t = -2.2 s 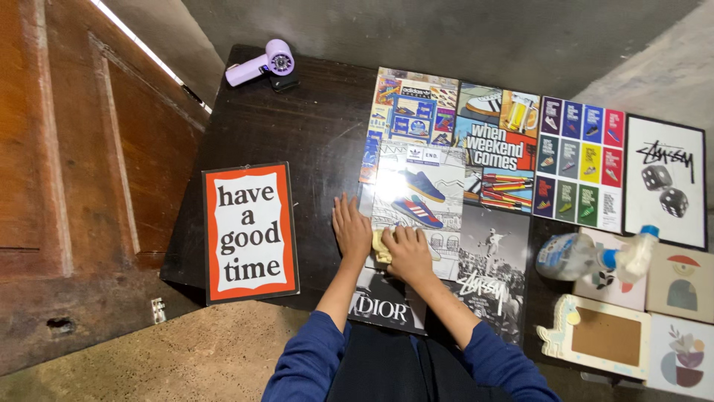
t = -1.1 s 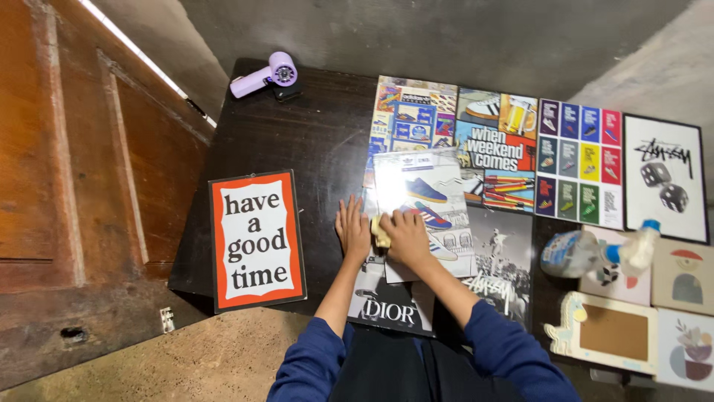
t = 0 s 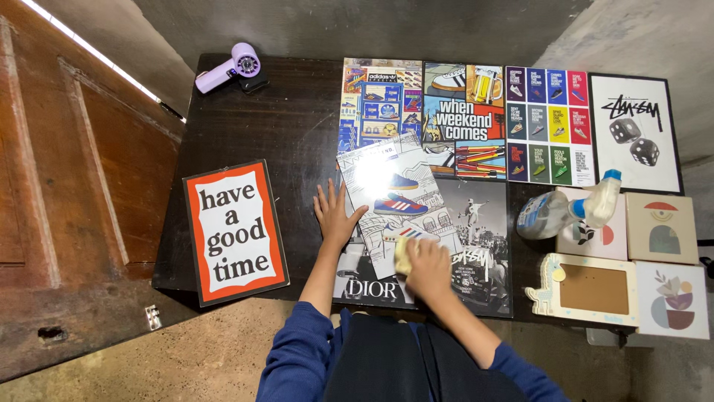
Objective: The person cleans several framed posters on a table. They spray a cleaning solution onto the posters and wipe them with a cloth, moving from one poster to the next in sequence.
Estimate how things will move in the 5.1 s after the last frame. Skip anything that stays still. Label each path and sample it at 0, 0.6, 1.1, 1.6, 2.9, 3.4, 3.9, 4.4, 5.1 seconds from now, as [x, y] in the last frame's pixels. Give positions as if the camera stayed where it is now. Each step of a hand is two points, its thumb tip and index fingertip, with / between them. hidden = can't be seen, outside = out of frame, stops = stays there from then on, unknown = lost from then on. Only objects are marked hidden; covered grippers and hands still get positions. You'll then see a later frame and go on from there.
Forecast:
white Adidas three-sneaker poster: [399, 204] [396, 204] [391, 201] [396, 203] [391, 209] [386, 209] [371, 207] [306, 183] [283, 144]
yellow cloth: [405, 256] [418, 172] [418, 219] [411, 217] [470, 245] [484, 250] stops
left hand: [368, 209]/[342, 183] [368, 208]/[343, 182] [365, 204]/[341, 181] [365, 205]/[342, 181] [352, 202]/[344, 185] [355, 226]/[333, 210] [342, 225]/[321, 211] [275, 191]/[258, 184] [259, 154]/[243, 139]
right hand: [413, 266]/[413, 240] [423, 186]/[424, 161] [431, 225]/[415, 202] [421, 222]/[406, 198] [457, 265]/[466, 228] [418, 243]/[435, 231] [406, 234]/[419, 226] [343, 207]/[351, 197] [284, 204]/[311, 149]

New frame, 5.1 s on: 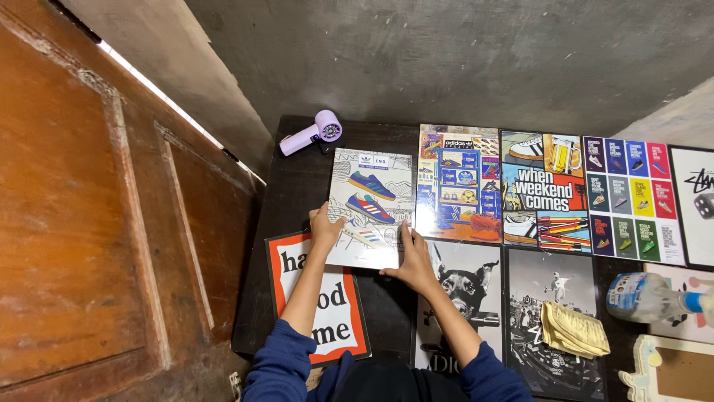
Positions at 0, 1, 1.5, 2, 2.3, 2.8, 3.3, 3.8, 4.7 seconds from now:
red "have a good time" poster: [317, 296] [317, 296] [319, 286] [323, 294] [313, 300] [297, 307] [356, 275] [455, 277] [464, 279]
left hand: [344, 217]/[327, 201] [335, 233]/[319, 214] [290, 295]/[268, 287] [283, 301]/[277, 297] [269, 304]/[266, 301] [252, 315]/[246, 312] [316, 274]/[311, 269] [427, 270]/[412, 258] [438, 270]/[425, 255]
right hand: [380, 276]/[407, 221] [381, 266]/[399, 235] [364, 295]/[374, 272] [364, 287]/[370, 273] [357, 293]/[358, 283] [344, 296]/[338, 292] [405, 274]/[400, 267] [493, 289]/[502, 279] [581, 300]/[580, 287]

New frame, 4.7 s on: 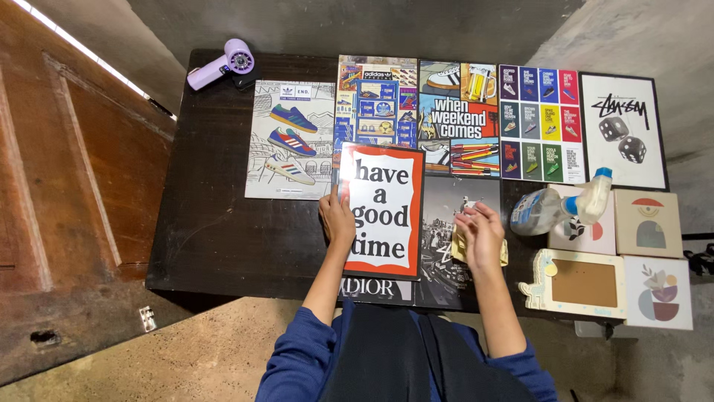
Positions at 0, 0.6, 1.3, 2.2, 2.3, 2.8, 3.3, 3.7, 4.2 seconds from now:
clear spray bottle with blue nozzle: [557, 210] [560, 208] [472, 219] [418, 217] [405, 232] [421, 242] [432, 271] [432, 292] [390, 224]
right hand: [474, 216]/[476, 206] [543, 201]/[597, 220] [475, 189]/[486, 171] [408, 180]/[410, 177] [389, 193]/[392, 175] [399, 213]/[400, 195] [406, 247]/[402, 226] [400, 276]/[393, 251] [365, 192]/[371, 186]

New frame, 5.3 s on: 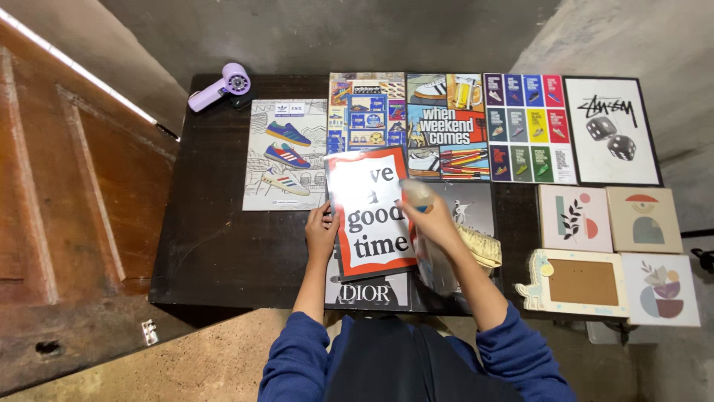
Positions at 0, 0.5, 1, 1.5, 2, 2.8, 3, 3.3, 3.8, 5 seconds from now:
yellow cloth: [479, 249] [479, 249] [479, 249] [479, 249] [479, 249] [392, 244] [387, 224] [368, 163] [376, 164] [367, 157]
clear spray bottle with blue nozzle: [430, 238] [511, 229] [545, 202] stops
right hand: [397, 207]/[401, 190] [518, 196]/[526, 181] [541, 181]/[573, 172] [521, 197]/[560, 186] [472, 248]/[525, 225] [402, 257]/[391, 241] [397, 239]/[383, 218] [386, 170]/[372, 156] [394, 175]/[380, 160] [386, 175]/[375, 158]

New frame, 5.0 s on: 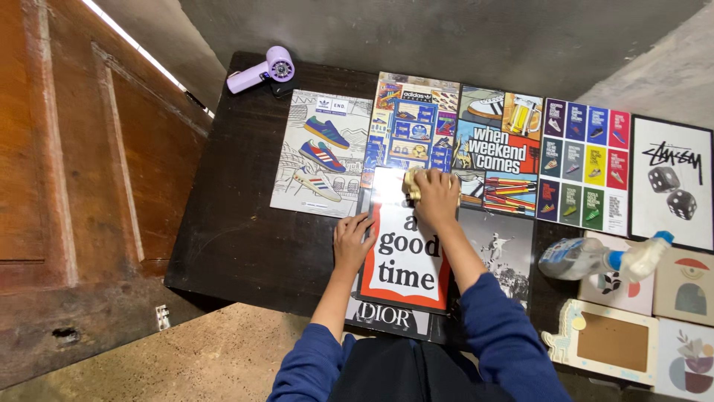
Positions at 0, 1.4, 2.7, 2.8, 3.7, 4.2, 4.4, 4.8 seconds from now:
yellow cloth: [415, 184] [425, 226] [407, 272] [403, 248] [383, 258] [388, 295] [384, 265] [391, 191]
left hand: [372, 233]/[371, 221] [370, 231]/[371, 221] [373, 233]/[373, 223] [373, 234]/[372, 222] [359, 225]/[362, 213] stops
right hand: [426, 198]/[418, 179] [424, 239]/[426, 221] [405, 285]/[408, 268] [399, 261]/[404, 244] [385, 269]/[378, 254] [396, 311]/[382, 295] [396, 281]/[384, 261] [392, 208]/[394, 185]

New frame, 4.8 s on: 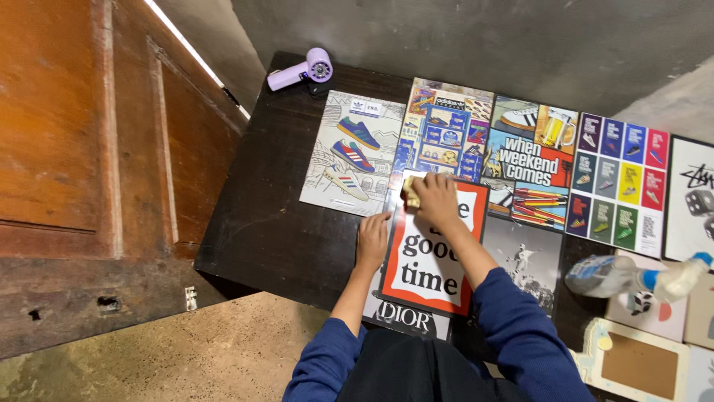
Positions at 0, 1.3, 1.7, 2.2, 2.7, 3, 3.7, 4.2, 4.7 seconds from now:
red "have a good time" poster: [435, 242] [434, 248] [432, 248] [432, 247] [429, 250] [421, 243] [448, 268] [435, 259] [432, 254]
yellow cloth: [414, 192] [462, 245] [499, 215] [536, 272] stops
left hand: [384, 223]/[388, 213] [396, 236]/[391, 220] [395, 238]/[389, 224] [396, 250]/[387, 227] [405, 273]/[386, 224] [421, 286]/[411, 228] [487, 307]/[485, 269] [431, 276]/[431, 249] [428, 272]/[429, 246]
right hand: [414, 209]/[417, 186] [460, 264]/[463, 240] [491, 226]/[486, 190] [452, 269]/[483, 248] [453, 249]/[468, 258] [424, 242]/[419, 241] [493, 251]/[487, 242] [477, 251]/[478, 242] [459, 255]/[487, 237]

